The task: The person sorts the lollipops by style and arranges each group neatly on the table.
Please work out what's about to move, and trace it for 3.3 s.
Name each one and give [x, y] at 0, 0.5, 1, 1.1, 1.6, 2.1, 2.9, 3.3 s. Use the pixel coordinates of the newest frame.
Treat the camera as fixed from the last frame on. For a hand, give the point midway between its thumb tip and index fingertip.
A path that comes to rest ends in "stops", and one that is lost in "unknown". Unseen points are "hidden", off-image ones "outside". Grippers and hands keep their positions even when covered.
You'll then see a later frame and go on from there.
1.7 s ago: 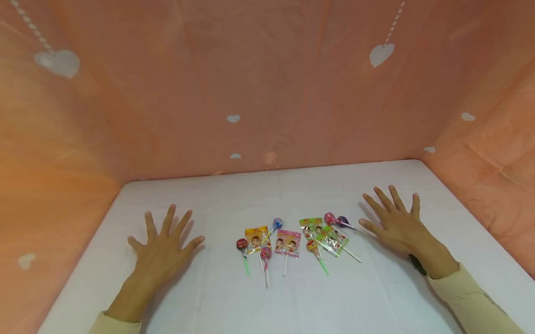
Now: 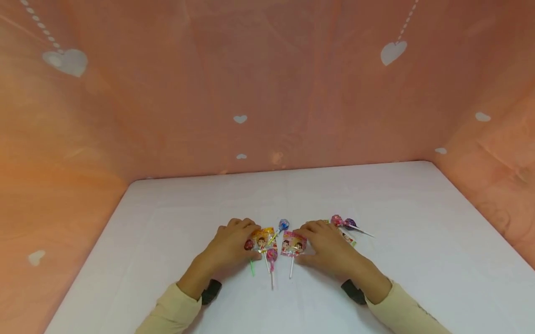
flat lollipop in orange wrapper: [264, 239] [263, 240] [261, 240] [262, 238] [258, 233] [254, 231] [240, 215] [230, 213]

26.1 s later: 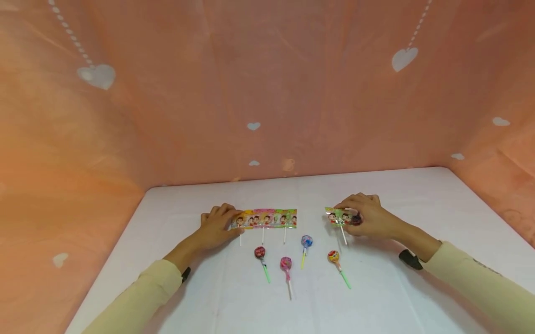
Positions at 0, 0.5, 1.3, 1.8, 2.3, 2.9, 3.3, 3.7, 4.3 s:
flat lollipop in green wrapper: [339, 217] [338, 217] [326, 217] [324, 216] [315, 217] [310, 218] [309, 214] [308, 210] [307, 215]
right hand: [337, 221] [338, 220] [325, 220] [321, 219] [312, 219] [307, 220] [306, 216] [305, 212] [304, 217]

